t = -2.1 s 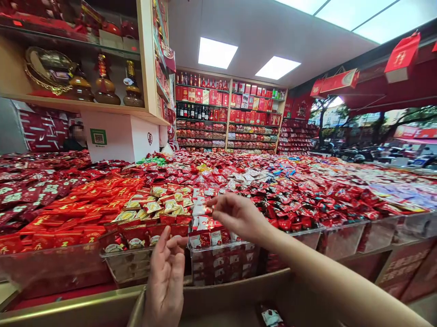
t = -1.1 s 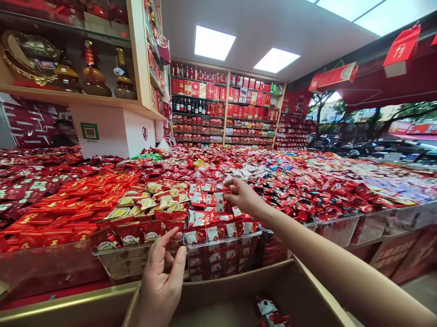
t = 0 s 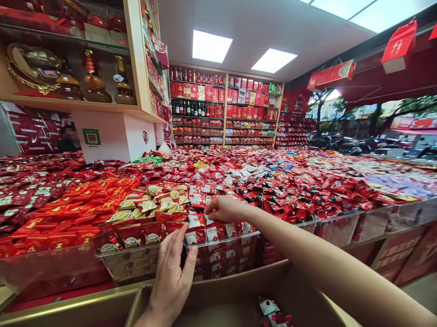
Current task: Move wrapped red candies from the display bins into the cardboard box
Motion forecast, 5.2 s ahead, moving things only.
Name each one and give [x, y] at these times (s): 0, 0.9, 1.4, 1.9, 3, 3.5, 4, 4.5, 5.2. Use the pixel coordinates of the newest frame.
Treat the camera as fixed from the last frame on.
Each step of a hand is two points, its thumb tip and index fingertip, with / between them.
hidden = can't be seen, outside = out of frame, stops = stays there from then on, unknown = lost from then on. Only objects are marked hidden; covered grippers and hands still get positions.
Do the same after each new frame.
left hand: [192, 248]/[188, 224] [193, 247]/[189, 223] [193, 246]/[186, 222] [191, 247]/[185, 224] [191, 247]/[186, 225] [192, 248]/[187, 225] [190, 251]/[187, 228] [202, 270]/[202, 247] [221, 271]/[216, 245]
right hand: [211, 218]/[207, 216] [215, 213]/[209, 214] [212, 204]/[207, 204] [200, 205]/[200, 199] [200, 205]/[200, 202] [203, 203]/[203, 201] unknown

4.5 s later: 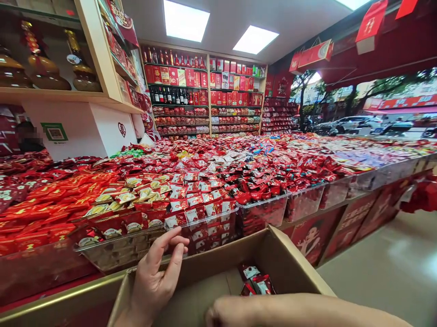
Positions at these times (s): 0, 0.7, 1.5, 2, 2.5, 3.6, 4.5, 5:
red and white candy packet: hidden [206, 269] [212, 255] [225, 174] [191, 182] hidden hidden hidden
red and white candy packet: hidden hidden hidden hidden hidden hidden [225, 271] [211, 292]
left hand: [179, 248]/[178, 229] [197, 247]/[194, 226] [212, 276]/[217, 245] [177, 211]/[183, 202] [187, 192]/[183, 195] [233, 277]/[241, 275] [225, 287]/[228, 256] [199, 310]/[208, 306]
right hand: outside [214, 259]/[217, 265] [220, 252]/[216, 238] [230, 176]/[227, 172] [197, 183]/[193, 182] unknown

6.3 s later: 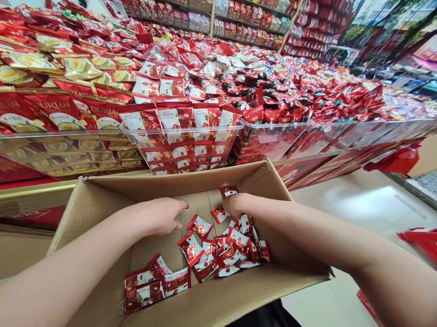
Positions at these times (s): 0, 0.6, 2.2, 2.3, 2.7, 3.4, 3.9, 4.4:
red and white candy packet: hidden hidden [196, 203] [197, 201] [194, 200] [195, 206] [204, 220] [203, 222]
red and white candy packet: hidden hidden [223, 253] [223, 253] [223, 253] [223, 253] [223, 253] [212, 240]
left hand: [179, 225]/[188, 207] [182, 224]/[188, 207] [201, 197]/[202, 189] [200, 193]/[202, 186] [199, 202]/[202, 184] [192, 208]/[205, 186] [182, 208]/[186, 194] [183, 209]/[184, 195]
right hand: [243, 219]/[236, 216] [238, 254]/[233, 248] [205, 209]/[207, 200] [205, 204]/[209, 196] [203, 206]/[205, 195] [205, 213]/[203, 203] [219, 227]/[217, 226] [216, 234]/[215, 233]

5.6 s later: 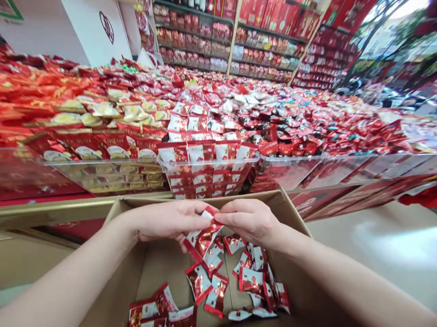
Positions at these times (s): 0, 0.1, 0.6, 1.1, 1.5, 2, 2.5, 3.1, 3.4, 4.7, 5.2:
red and white candy packet: [203, 235] [214, 218] [220, 200] [247, 87] [216, 123] [223, 127] [224, 129] [235, 128] [237, 126] hidden hidden
left hand: [214, 224]/[221, 221] [218, 227]/[226, 203] [221, 224]/[224, 180] [214, 229]/[221, 202] [208, 230]/[216, 210] [207, 229]/[215, 214] [208, 185]/[222, 182] [226, 131]/[228, 132] [222, 134]/[226, 133] [185, 131]/[195, 134] [146, 135]/[154, 127]
right hand: [224, 226]/[211, 223] [234, 205]/[221, 200] [226, 199]/[232, 204] [254, 96]/[249, 105] [218, 123]/[215, 122] [233, 134]/[229, 135] [233, 137]/[234, 133] [240, 138]/[241, 138] [244, 140]/[242, 141] [235, 133]/[229, 138] [228, 135]/[239, 149]

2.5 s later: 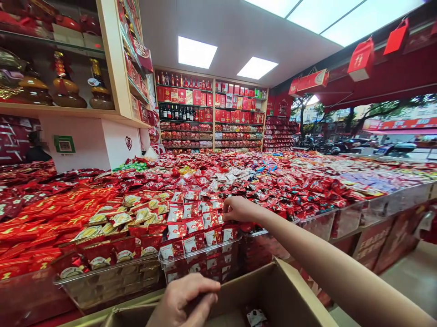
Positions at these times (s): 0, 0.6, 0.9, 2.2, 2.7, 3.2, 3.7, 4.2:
left hand: [208, 280]/[218, 275] [217, 224]/[220, 219] [215, 225]/[219, 219] [189, 231]/[195, 229] [163, 240]/[167, 231] [165, 307]/[181, 297] [167, 314]/[183, 304] outside/[219, 283]
right hand: [225, 219]/[226, 215] [231, 220]/[231, 218] [233, 222]/[232, 222] [225, 219]/[221, 223] [219, 225]/[230, 233] outside outside outside

